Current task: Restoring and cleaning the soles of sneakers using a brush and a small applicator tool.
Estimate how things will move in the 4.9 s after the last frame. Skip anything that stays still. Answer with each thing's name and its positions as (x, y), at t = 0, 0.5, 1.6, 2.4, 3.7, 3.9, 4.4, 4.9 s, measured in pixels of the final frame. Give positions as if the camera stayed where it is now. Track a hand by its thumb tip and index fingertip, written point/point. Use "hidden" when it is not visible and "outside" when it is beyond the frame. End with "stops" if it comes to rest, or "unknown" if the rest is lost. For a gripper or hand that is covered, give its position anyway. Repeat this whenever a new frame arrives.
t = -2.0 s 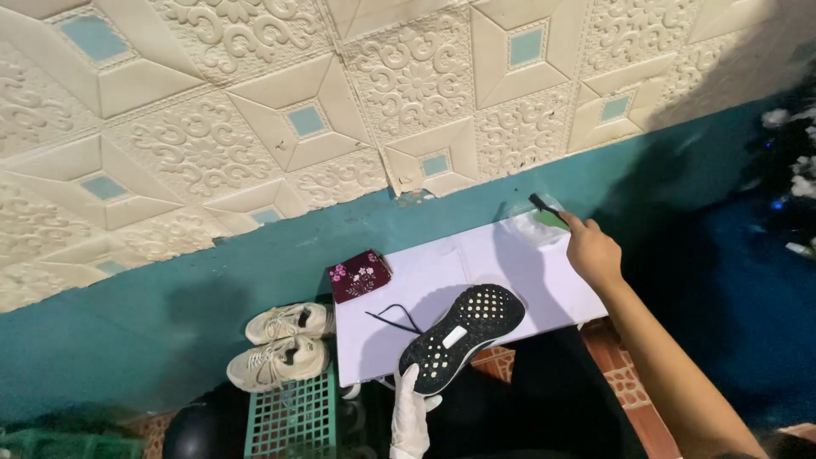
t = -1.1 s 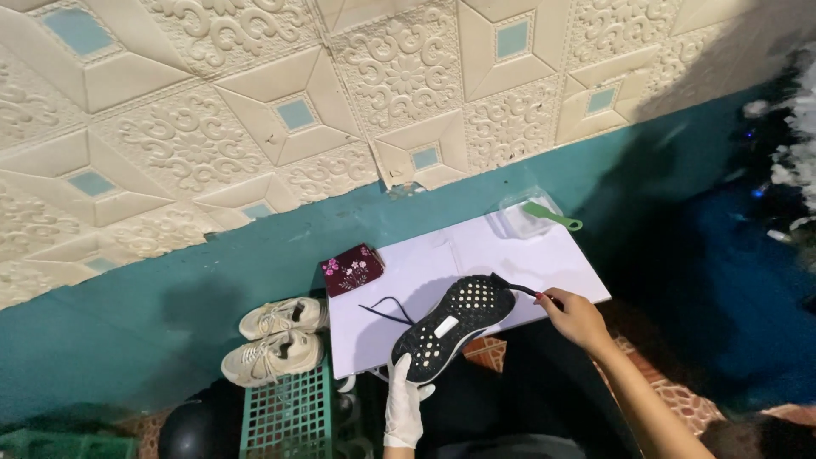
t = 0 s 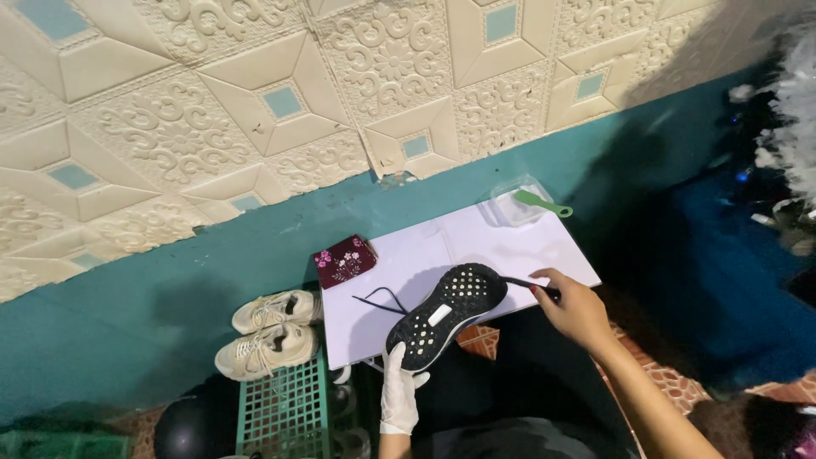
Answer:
thin black brush: (522, 283) (513, 276) (484, 290) (489, 291) (482, 301) (504, 273) (507, 290) (520, 300)
right hand: (532, 289)/(532, 276) (536, 287)/(527, 277) (513, 302)/(500, 289) (518, 313)/(504, 292) (497, 309)/(494, 305) (522, 284)/(526, 286) (523, 297)/(516, 292) (532, 306)/(521, 304)

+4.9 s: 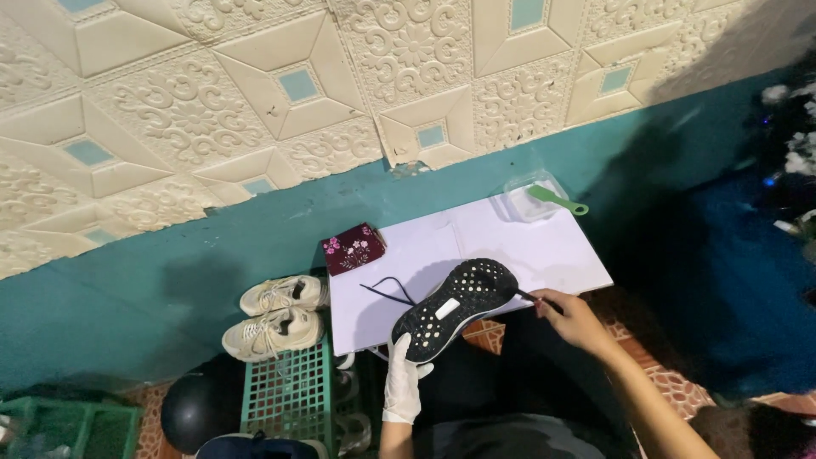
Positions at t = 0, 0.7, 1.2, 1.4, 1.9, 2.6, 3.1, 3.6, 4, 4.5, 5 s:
black sneaker with white-dotted sole: (454, 309) (455, 311) (457, 311) (459, 305) (462, 300) (459, 284) stops
thin black brush: (528, 297) (483, 341) (495, 271) (481, 286) (491, 268) (498, 265) (518, 241) (488, 293) stops
left hand: (404, 338)/(404, 321) (406, 340)/(406, 324) (408, 341)/(407, 325) (411, 335)/(411, 318) (408, 314)/(402, 294) (416, 300)/(400, 272) (418, 316)/(407, 283) stops
right hand: (539, 303)/(528, 301) (504, 350)/(485, 336) (524, 302)/(513, 283) (511, 311)/(500, 289) (520, 299)/(511, 275) (524, 294)/(508, 269) (537, 284)/(528, 248) (502, 325)/(494, 295) (501, 318)/(492, 288) (499, 321)/(491, 291) (503, 313)/(492, 292)

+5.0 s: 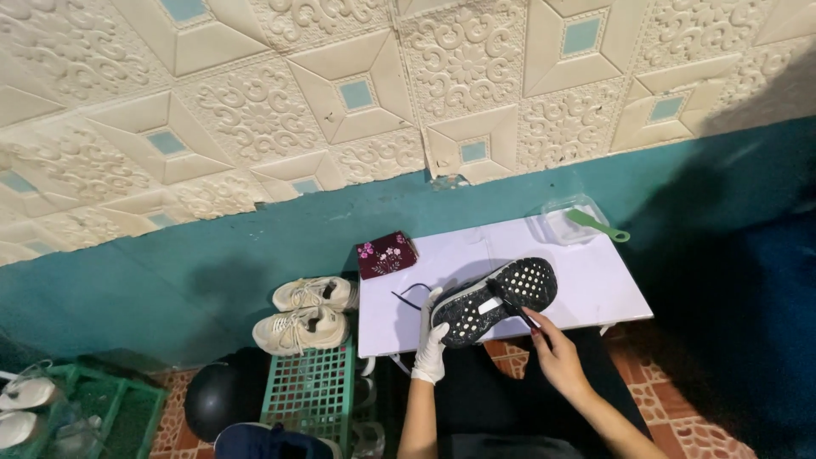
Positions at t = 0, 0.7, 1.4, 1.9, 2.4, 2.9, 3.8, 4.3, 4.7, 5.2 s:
thin black brush: (516, 310) (522, 307) (533, 323) (489, 334) (489, 325) (485, 329) (472, 344) (490, 360) (479, 320) (500, 359)
right hand: (534, 331)/(524, 309) (540, 324)/(537, 322) (549, 344)/(542, 347) (512, 355)/(506, 349) (509, 346)/(503, 341) (500, 345)/(489, 339) (482, 365)/(486, 382) (509, 384)/(512, 400) (496, 339)/(491, 357) (518, 377)/(523, 399)

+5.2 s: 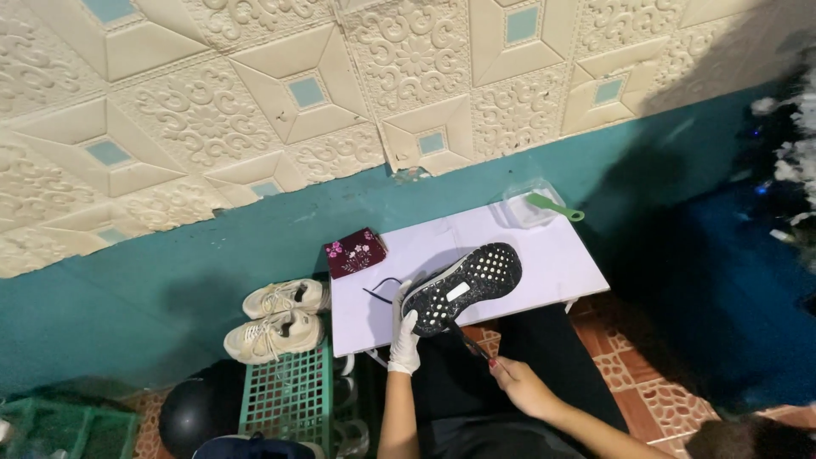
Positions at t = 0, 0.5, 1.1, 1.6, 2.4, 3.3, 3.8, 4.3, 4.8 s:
thin black brush: (473, 344) (466, 320) (485, 307) (479, 319) (497, 304) (504, 278) (504, 280) (492, 265) (513, 302)
left hand: (416, 310)/(409, 284) (416, 313)/(411, 285) (418, 315)/(412, 286) (419, 314)/(411, 285) (413, 314)/(409, 301) (468, 312)/(458, 266) (463, 308)/(477, 262) (459, 264)/(467, 237) (486, 297)/(472, 238)
right hand: (491, 360)/(497, 381) (484, 336)/(483, 354) (497, 323)/(493, 336) (497, 335)/(497, 354) (507, 315)/(512, 337) (524, 315)/(516, 281) (519, 315)/(509, 283) (509, 297)/(496, 269) (537, 334)/(521, 304)

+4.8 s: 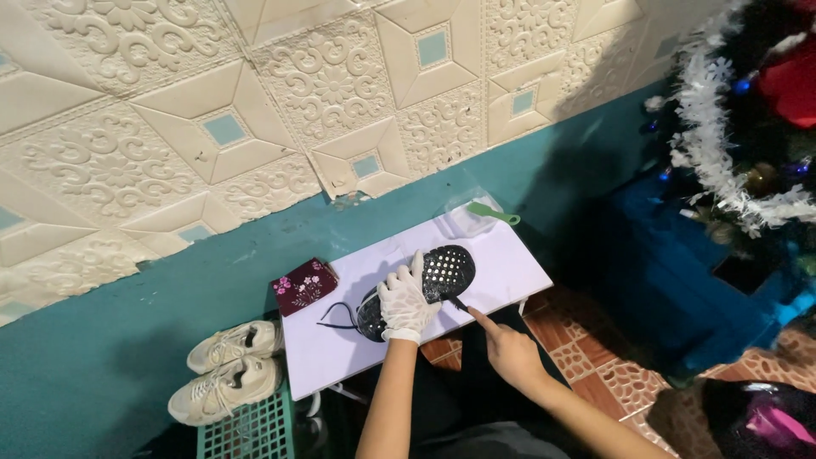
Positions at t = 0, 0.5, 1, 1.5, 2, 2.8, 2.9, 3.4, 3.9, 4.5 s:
thin black brush: (465, 309) (451, 265) (477, 311) (454, 260) (457, 261) (483, 304) (478, 292) (465, 257) (489, 296) (484, 287)
left hand: (440, 308)/(418, 251) (436, 305)/(419, 255) (443, 300)/(418, 252) (435, 308)/(417, 255) (436, 304)/(417, 254) (442, 300)/(418, 252) (429, 289)/(417, 253) (434, 299)/(419, 253) (417, 263)/(419, 245) (440, 306)/(417, 255)
right hand: (491, 336)/(473, 310) (471, 289)/(454, 267) (500, 336)/(485, 308) (473, 280)/(458, 260) (476, 282)/(460, 262) (505, 323)/(489, 300) (500, 310)/(483, 291) (482, 276)/(466, 258) (510, 317)/(492, 296) (502, 309)/(485, 289)

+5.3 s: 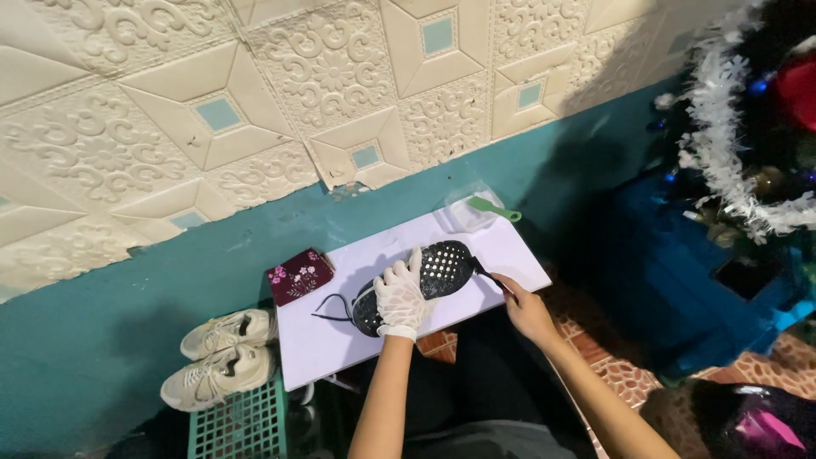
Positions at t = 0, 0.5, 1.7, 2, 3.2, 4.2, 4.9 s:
thin black brush: (495, 280) (491, 280) (455, 305) (509, 273) (484, 270) (476, 218) (481, 221)
left hand: (435, 290)/(415, 246) (428, 287)/(414, 246) (431, 306)/(413, 253) (431, 306)/(410, 258) (428, 296)/(411, 260) (426, 301)/(412, 263) (425, 304)/(412, 265)
right hand: (507, 294)/(492, 272) (501, 295)/(490, 276) (474, 310)/(472, 304) (525, 286)/(524, 283) (500, 280)/(500, 281) (487, 225)/(481, 221) (500, 213)/(494, 197)

